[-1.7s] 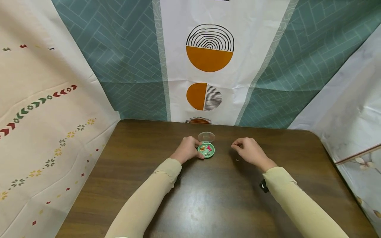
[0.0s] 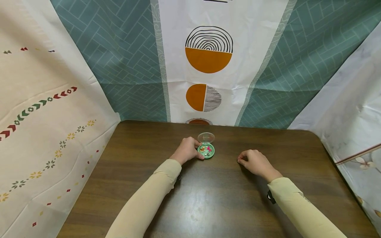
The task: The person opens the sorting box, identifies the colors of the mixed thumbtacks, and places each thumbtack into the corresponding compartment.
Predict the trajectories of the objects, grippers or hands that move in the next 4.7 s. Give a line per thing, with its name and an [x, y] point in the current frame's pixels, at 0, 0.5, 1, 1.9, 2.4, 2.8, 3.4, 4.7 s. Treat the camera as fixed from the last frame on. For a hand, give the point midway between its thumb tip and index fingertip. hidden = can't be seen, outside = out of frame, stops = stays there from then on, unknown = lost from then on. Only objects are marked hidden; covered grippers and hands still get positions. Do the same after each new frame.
small thumbtack: [238, 161] [233, 156] [225, 148] [207, 150] [207, 150] hidden hidden hidden
right hand: [237, 162] [232, 156] [222, 149] [206, 151] [205, 152] [206, 149] [212, 132] [210, 145]

